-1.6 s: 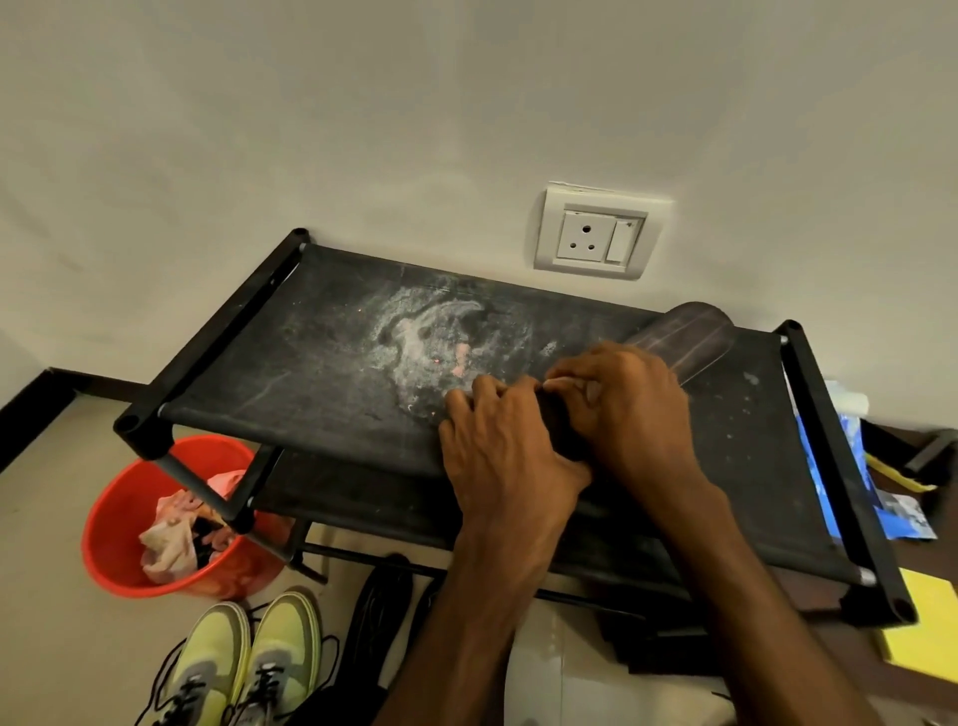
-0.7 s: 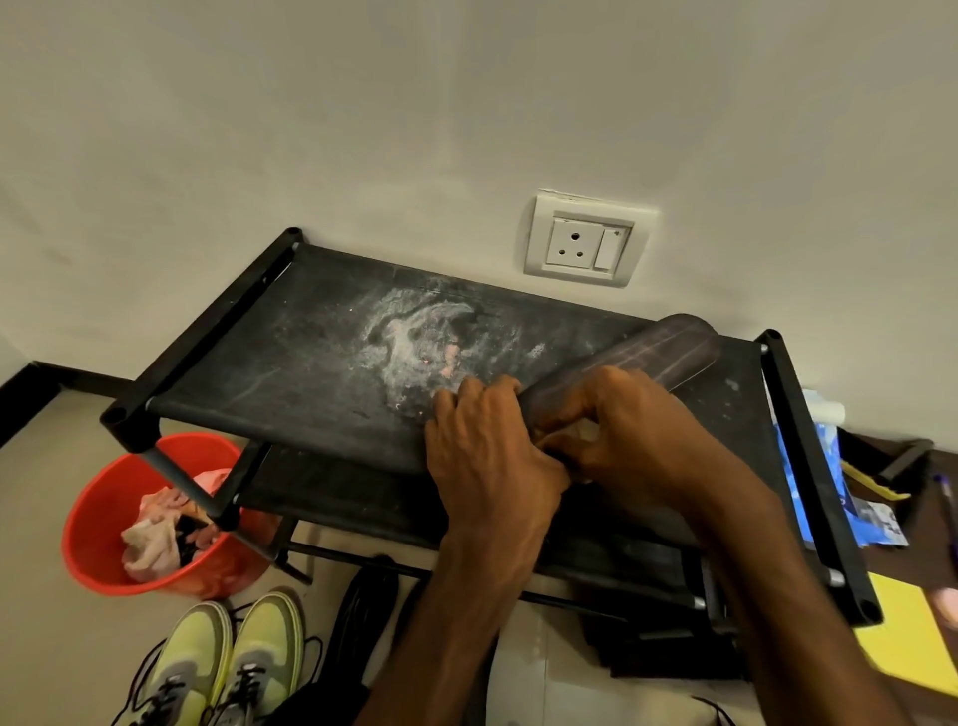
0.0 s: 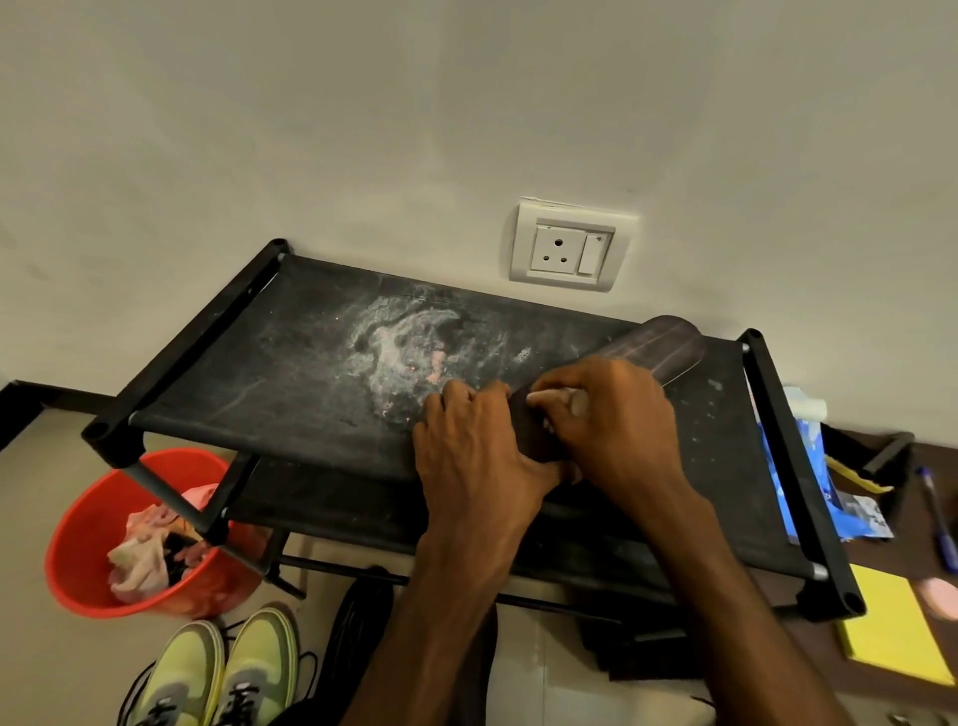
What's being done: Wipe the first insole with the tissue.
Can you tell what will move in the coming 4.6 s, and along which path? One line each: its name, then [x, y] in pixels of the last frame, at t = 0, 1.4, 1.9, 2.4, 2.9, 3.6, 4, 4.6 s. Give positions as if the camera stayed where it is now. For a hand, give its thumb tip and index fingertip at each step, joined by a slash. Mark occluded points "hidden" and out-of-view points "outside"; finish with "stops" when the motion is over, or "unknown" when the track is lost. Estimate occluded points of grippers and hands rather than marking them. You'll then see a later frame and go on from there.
crumpled white tissue: [566, 400] [603, 443] [613, 452] [583, 441] [572, 429] [553, 432] [542, 424] [571, 437]
left hand: [575, 463]/[510, 391] [587, 484]/[536, 381] [584, 482]/[534, 381] [581, 485]/[534, 381] [582, 487]/[533, 384] [573, 480]/[527, 378] [563, 474]/[520, 372] [582, 484]/[530, 379]
right hand: [537, 393]/[530, 388] [579, 434]/[582, 441] [582, 444]/[586, 447] [566, 441]/[555, 446] [551, 427]/[534, 421] [532, 435]/[510, 421] [520, 423]/[499, 414] [544, 445]/[528, 435]

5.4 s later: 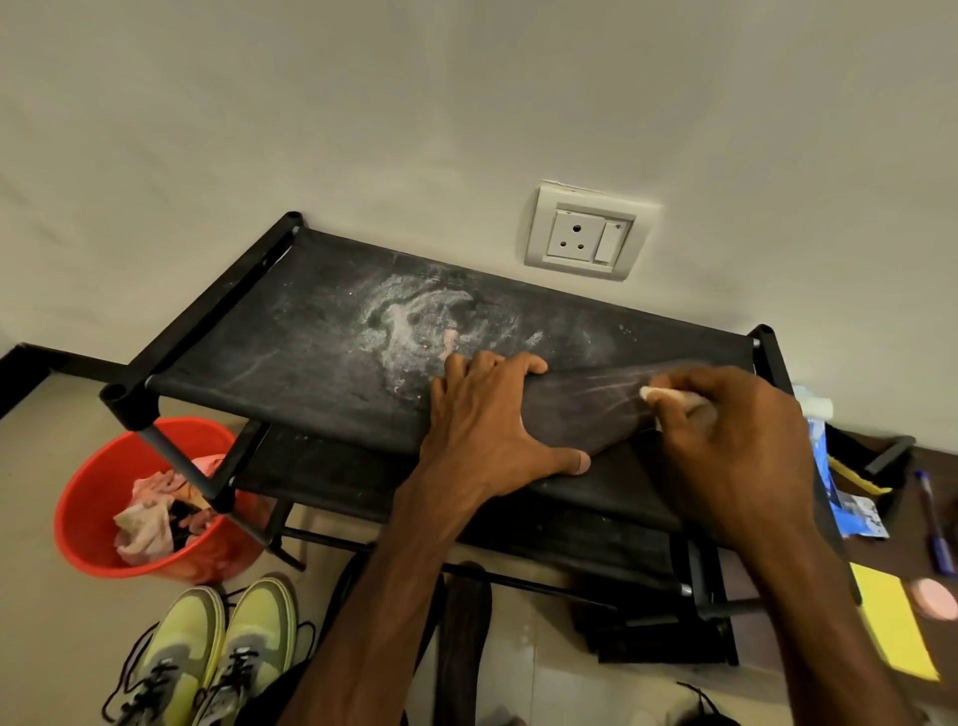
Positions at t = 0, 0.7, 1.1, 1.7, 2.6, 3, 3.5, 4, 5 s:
crumpled white tissue: [678, 403] [624, 434] [605, 404] [585, 394] [603, 420] [582, 396] [573, 382] [582, 374] [683, 411]
left hand: [594, 461]/[549, 362] [585, 443]/[543, 347] [583, 448]/[545, 353] [582, 451]/[543, 358] [583, 449]/[543, 352] [583, 450]/[541, 352] [574, 451]/[550, 368] [586, 453]/[549, 363] [595, 439]/[546, 355]
right hand: [659, 390]/[651, 382] [600, 422]/[600, 425] [589, 401]/[578, 398] [567, 396]/[556, 389] [580, 424]/[577, 418] [567, 398]/[549, 397] [555, 383]/[545, 367] [574, 374]/[563, 365] [661, 391]/[660, 387]

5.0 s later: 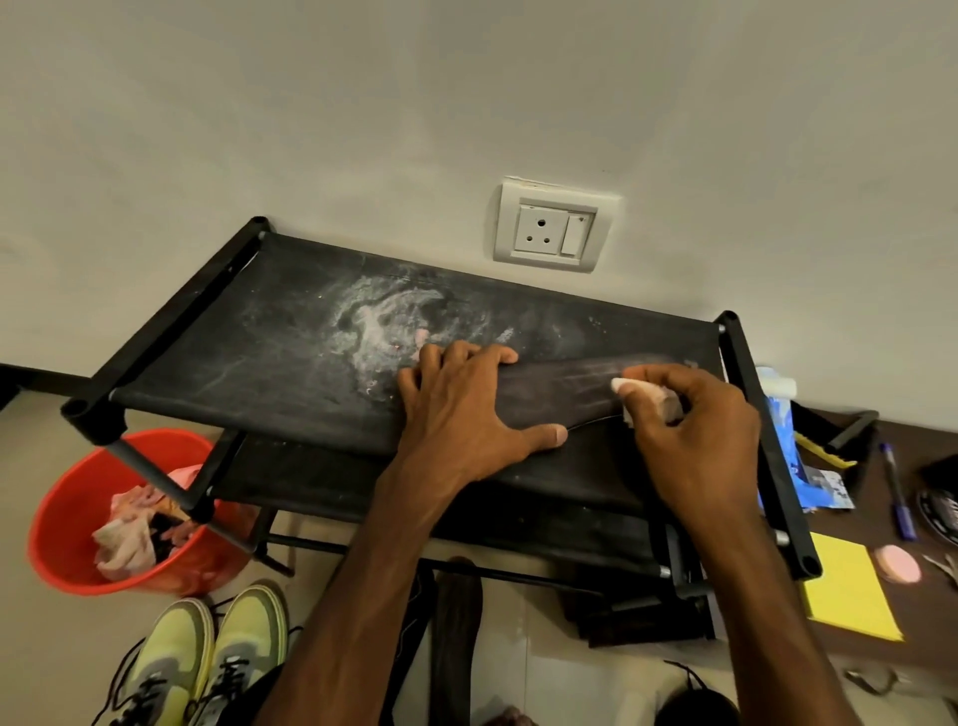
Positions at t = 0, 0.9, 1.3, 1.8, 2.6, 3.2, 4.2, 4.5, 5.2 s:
crumpled white tissue: [648, 397] [632, 410] [592, 415] [655, 400] [630, 399] [682, 391] [673, 404] [600, 408] [582, 391]
left hand: [566, 428]/[517, 349] [563, 419]/[524, 327] [566, 420]/[533, 336] [568, 424]/[532, 342] stops
right hand: [627, 378]/[626, 374] [609, 394]/[607, 400] [570, 399]/[567, 398] [643, 389]/[637, 391] [622, 391]/[614, 406] [678, 381]/[666, 392] [657, 391]/[647, 396] [574, 404]/[569, 403] [564, 386]/[556, 385]

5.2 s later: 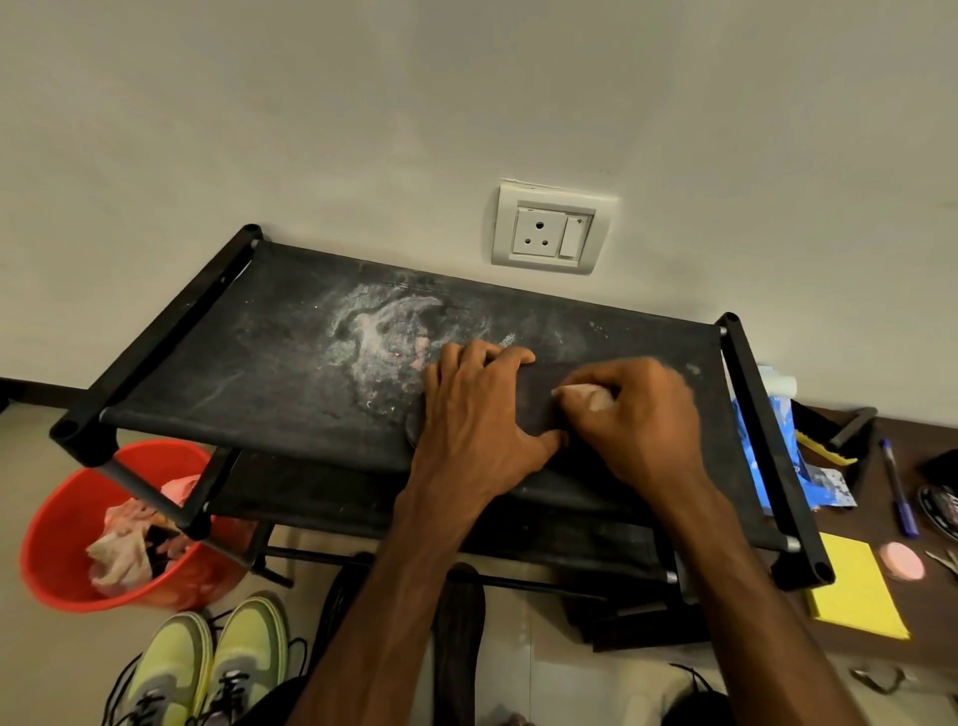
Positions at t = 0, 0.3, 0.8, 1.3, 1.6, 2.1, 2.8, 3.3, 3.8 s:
crumpled white tissue: [585, 395] [615, 394] [652, 382] [684, 370] [648, 382] [680, 367] [621, 373] [632, 363] [613, 376]
right hand: [567, 391]/[559, 390] [602, 390]/[589, 394] [649, 378]/[632, 385] [678, 364]/[661, 365] [632, 373]/[623, 375] [669, 361]/[651, 363] [606, 367]/[595, 371] [617, 358]/[606, 358] [599, 376]/[586, 379]

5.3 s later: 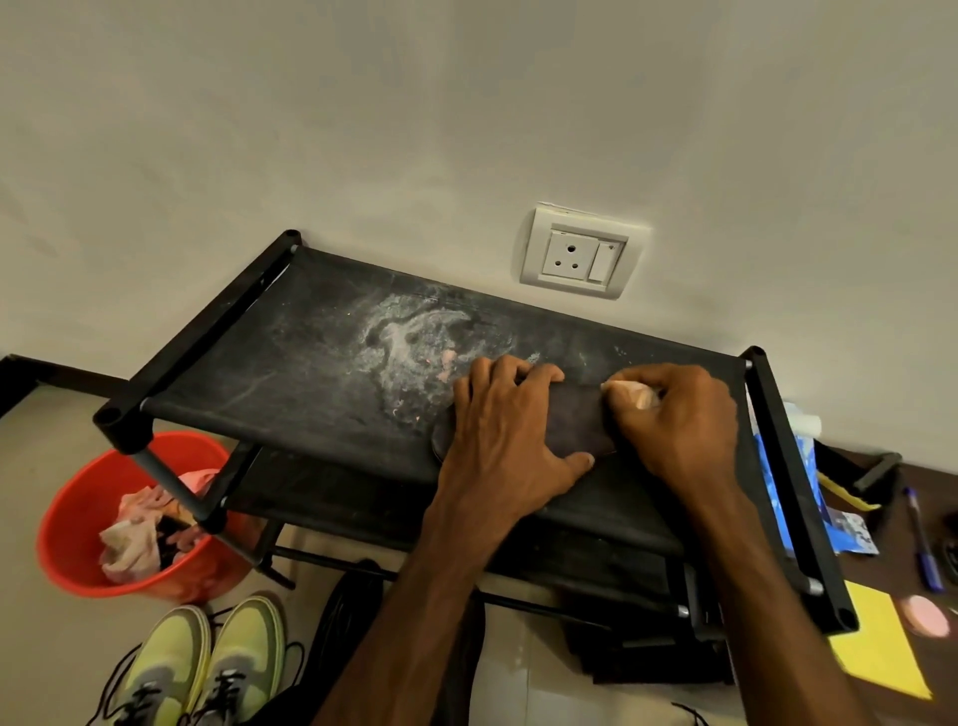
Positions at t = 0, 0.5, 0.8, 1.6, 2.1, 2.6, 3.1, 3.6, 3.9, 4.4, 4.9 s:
crumpled white tissue: [633, 394] [581, 396] [649, 402] [668, 400] [632, 395] [599, 422] [633, 432] [694, 386] [702, 440] [660, 415] [566, 413]
left hand: [597, 454]/[562, 369] [578, 450]/[554, 369] [597, 453]/[558, 369] [596, 453]/[556, 369] [595, 453]/[553, 371] [597, 453]/[553, 371] [594, 457]/[553, 373] [596, 458]/[554, 375] [595, 457]/[551, 375] [595, 459]/[554, 377] [560, 452]/[553, 381]
right hand: [619, 389]/[608, 384] [559, 387]/[554, 379] [632, 391]/[623, 388] [659, 394]/[648, 383] [629, 395]/[609, 387] [585, 420]/[572, 411] [615, 426]/[614, 419] [691, 376]/[682, 368] [693, 424]/[697, 428] [657, 417]/[651, 417] [563, 416]/[541, 408]

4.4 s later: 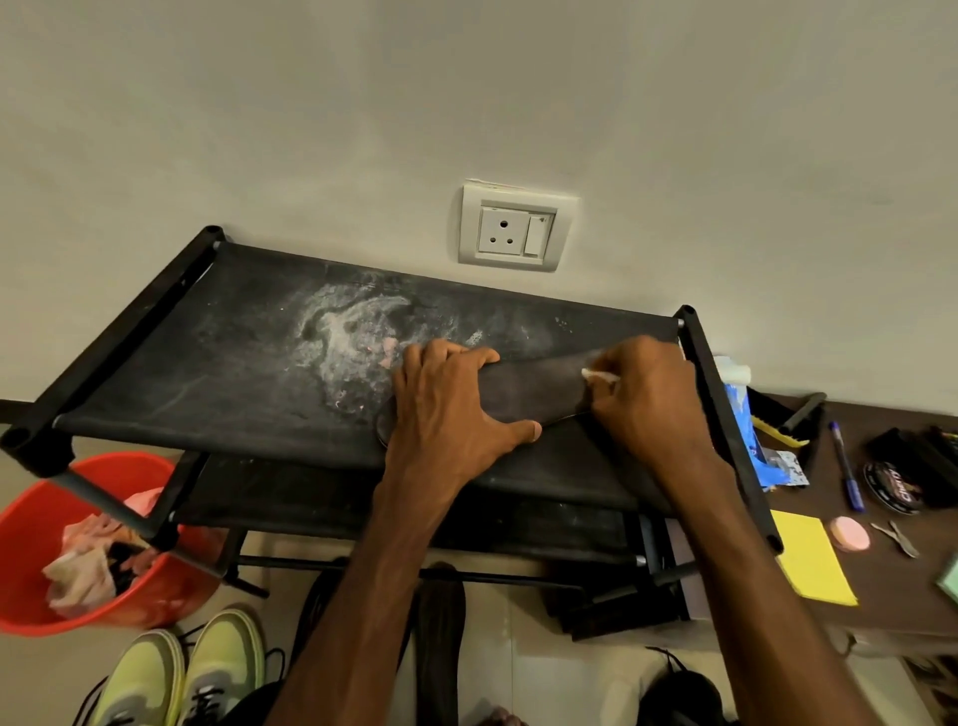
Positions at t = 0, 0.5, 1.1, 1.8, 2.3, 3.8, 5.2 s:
dark shoe insole: [512, 391] [510, 388] [510, 398] [495, 401] [503, 402] [513, 398] [561, 393]
crumpled white tissue: [602, 379] [510, 386] [545, 364] [496, 363] [471, 380] [606, 402] [644, 391]
left hand: [542, 428]/[498, 353] [508, 425]/[497, 357] [474, 453]/[430, 371] [475, 449]/[430, 366] [476, 443]/[437, 367] [478, 444]/[436, 364] [548, 440]/[511, 347]
right hand: [599, 381]/[593, 382] [508, 390]/[486, 385] [559, 367]/[547, 371] [513, 369]/[486, 358] [496, 378]/[459, 368] [616, 402]/[604, 404] [652, 390]/[643, 382]

